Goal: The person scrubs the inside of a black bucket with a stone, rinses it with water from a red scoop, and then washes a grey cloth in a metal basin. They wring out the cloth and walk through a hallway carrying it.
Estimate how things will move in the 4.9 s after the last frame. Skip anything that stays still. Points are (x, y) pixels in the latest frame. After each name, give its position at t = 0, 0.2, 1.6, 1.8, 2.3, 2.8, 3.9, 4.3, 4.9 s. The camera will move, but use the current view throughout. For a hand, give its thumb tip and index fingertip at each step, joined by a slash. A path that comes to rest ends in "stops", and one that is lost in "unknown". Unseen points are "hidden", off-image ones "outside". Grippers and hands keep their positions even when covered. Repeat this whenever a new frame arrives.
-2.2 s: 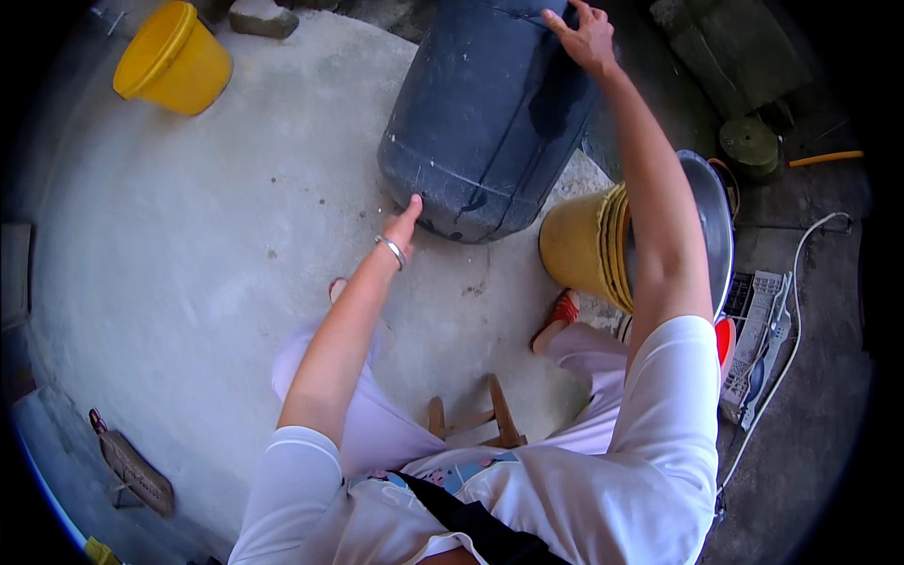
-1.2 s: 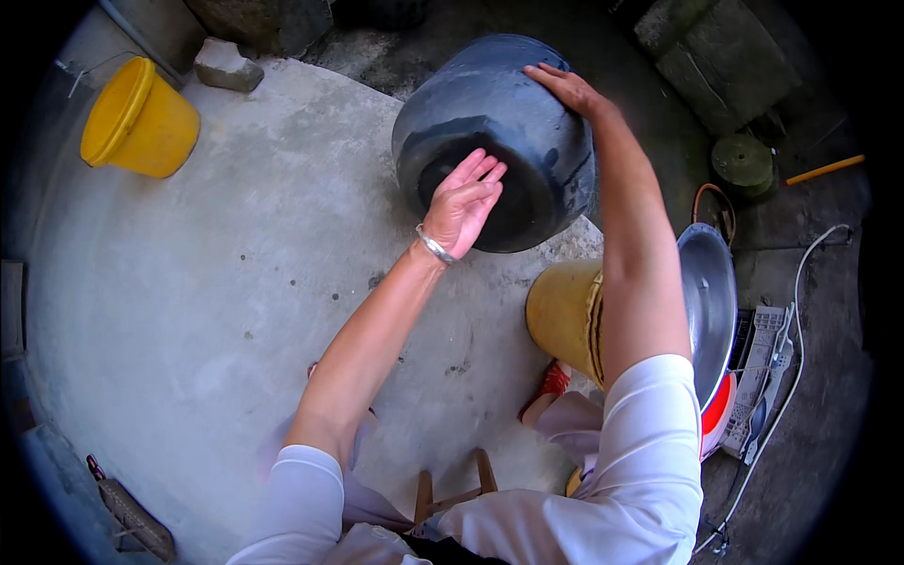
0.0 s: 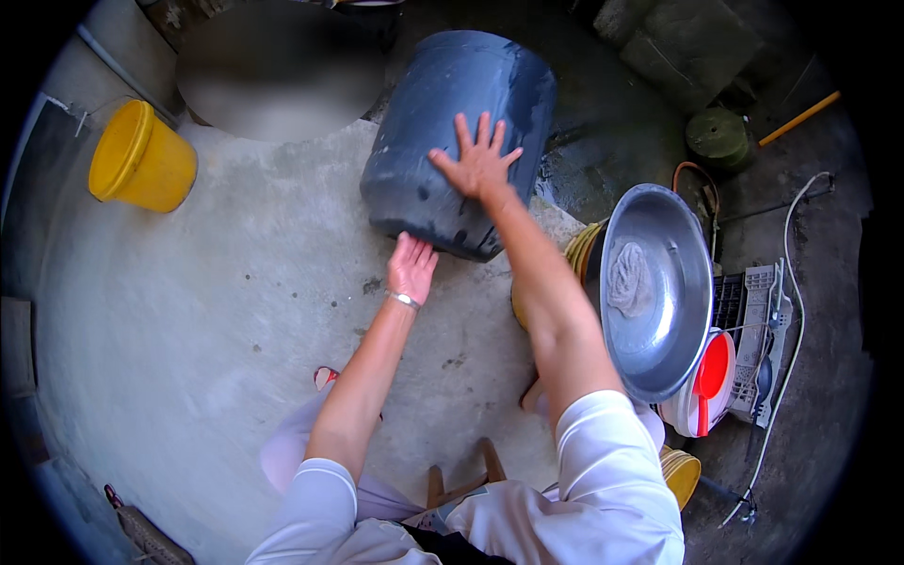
large black plastic bucket: (458, 144) (442, 156) (428, 386) (437, 459) outside outside (642, 547) (677, 518) (679, 521)
left hand: (402, 235)/(418, 236) (368, 271)/(383, 277) (353, 453)/(355, 435) (353, 516)/(339, 495) outside outside/(719, 546) (678, 435)/(680, 411) (645, 424)/(646, 405) unknown
right hand: (434, 155)/(465, 117) (399, 217)/(425, 164) (508, 452)/(495, 449) (524, 486)/(517, 484) outside/(665, 562) outside (635, 554)/(626, 542) (660, 532)/(652, 522) (655, 523)/(639, 521)

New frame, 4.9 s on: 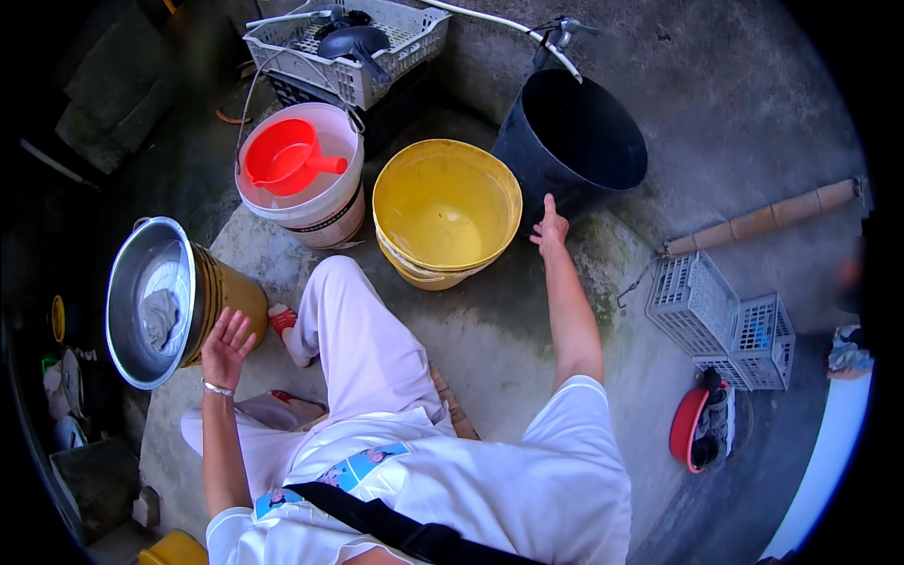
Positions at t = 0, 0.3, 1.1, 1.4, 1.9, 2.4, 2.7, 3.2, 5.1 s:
large black plastic bucket: (571, 144) (569, 144) (549, 129) (546, 127) (545, 135) (545, 135) (545, 135) (545, 135) (531, 126)
yellow bucket holding water: (445, 213) (445, 213) (445, 213) (445, 213) (445, 213) (445, 213) (443, 217) (444, 217) (398, 229)
right hand: (547, 193)/(549, 214) (550, 176)/(565, 163) (531, 161)/(537, 159) (529, 165)/(543, 146) (437, 230)/(441, 213) (435, 268)/(434, 256) (425, 268)/(439, 255) (437, 260)/(451, 264) (515, 147)/(526, 150)

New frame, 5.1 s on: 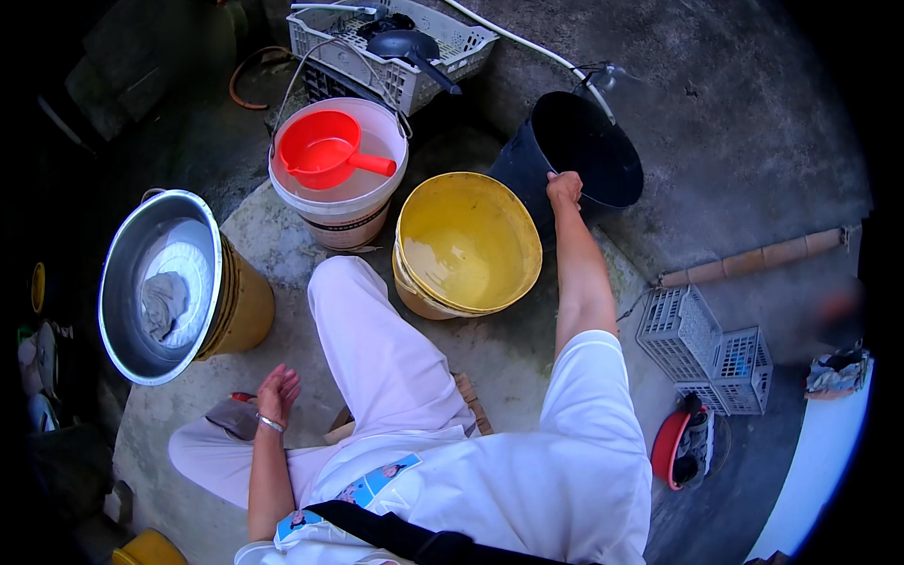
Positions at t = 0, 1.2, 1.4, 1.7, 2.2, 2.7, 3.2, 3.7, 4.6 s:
grey cloth: (162, 302) (162, 302) (162, 302) (164, 295) (144, 295) (145, 302) (156, 297) (132, 286) (181, 307)
left hand: (279, 373)/(283, 365) (243, 380)/(245, 364) (177, 364)/(175, 345) (144, 352)/(139, 336) (157, 325)/(154, 321) (127, 310)/(129, 302) (154, 311)/(138, 301) (107, 302)/(114, 302) (157, 297)/(165, 316)
right hand: (552, 175)/(560, 179) (197, 267)/(192, 260) (179, 273)/(178, 262) (180, 275)/(191, 259) (126, 269)/(129, 262) (121, 247)/(119, 237) (151, 268)/(152, 264) (111, 218)/(116, 217) (183, 286)/(184, 258)

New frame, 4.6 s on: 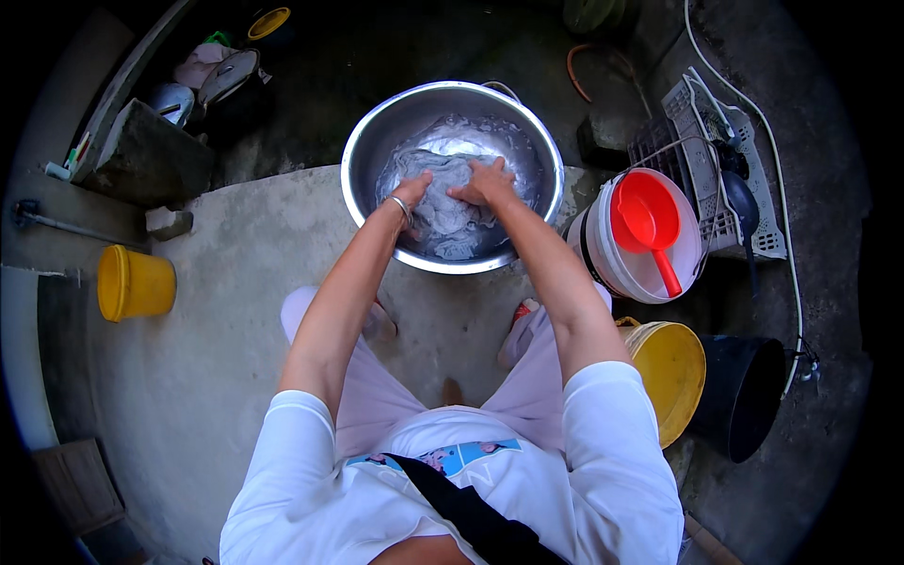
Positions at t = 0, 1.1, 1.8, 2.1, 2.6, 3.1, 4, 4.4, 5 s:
grey cloth: (442, 201) (435, 163) (394, 157) (438, 158) (428, 180) (406, 155) (396, 165) (413, 158) (443, 174)
left hand: (430, 170)/(410, 183) (385, 137)/(400, 143) (392, 137)/(402, 142) (419, 134)/(431, 145) (407, 148)/(428, 164) (395, 145)/(406, 150) (394, 138)/(418, 152) (414, 136)/(426, 141) (450, 218)/(454, 190)
right hand: (459, 186)/(477, 166) (463, 139)/(492, 128) (377, 160)/(388, 161) (435, 119)/(443, 127) (425, 167)/(433, 155) (388, 144)/(395, 152) (391, 173)/(392, 163) (422, 123)/(421, 133) (469, 201)/(465, 193)

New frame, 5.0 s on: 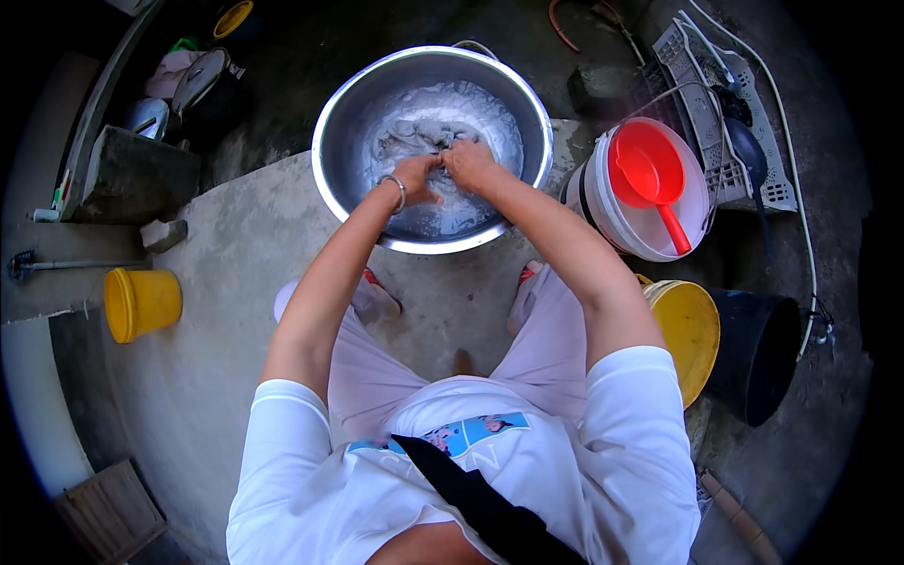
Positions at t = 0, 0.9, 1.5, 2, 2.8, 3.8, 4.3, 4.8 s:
grey cloth: (424, 145) (389, 79) (434, 132) (419, 128) (416, 126) (412, 78) (436, 159) (420, 109)
left hand: (438, 190)/(439, 160) (316, 41)/(314, 46) (412, 125)/(413, 113) (378, 97)/(377, 108) (359, 100)/(354, 99) (295, 34)/(291, 34) (421, 199)/(425, 183) (339, 65)/(361, 73)
right hand: (456, 169)/(452, 161) outside (459, 124)/(455, 97) (458, 78)/(457, 82) (415, 56)/(417, 46) outside (457, 192)/(452, 186) (381, 49)/(386, 48)

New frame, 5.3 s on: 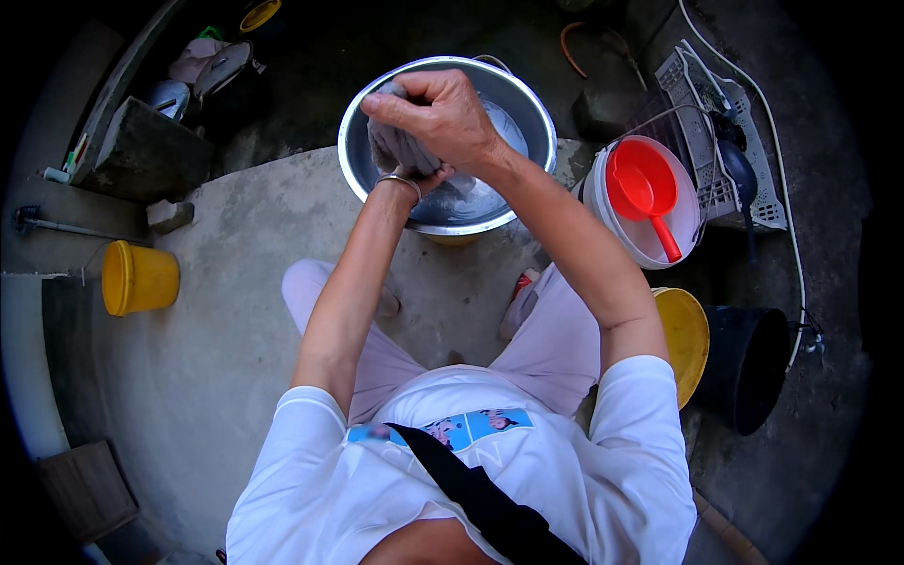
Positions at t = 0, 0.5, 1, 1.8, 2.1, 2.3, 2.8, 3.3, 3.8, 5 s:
grey cloth: (400, 141) (434, 139) (435, 140) (436, 122) (441, 127) (451, 120) (452, 139) (460, 124) (444, 100) hidden
left hand: (407, 132)/(424, 134) (399, 108)/(435, 118) (414, 120)/(443, 126) (431, 119)/(458, 123) (423, 131)/(450, 117) (447, 120)/(466, 131) (474, 158)/(459, 164) (443, 118)/(487, 116) (442, 88)/(475, 101) (435, 171)/(428, 175)
right hand: (371, 104)/(380, 116) (479, 102)/(469, 128) (445, 93)/(437, 100) (484, 71)/(461, 83) (472, 76)/(446, 67) (446, 76)/(435, 53) (441, 114)/(438, 101) (485, 70)/(455, 78) (402, 40)/(395, 48) (424, 107)/(422, 106)

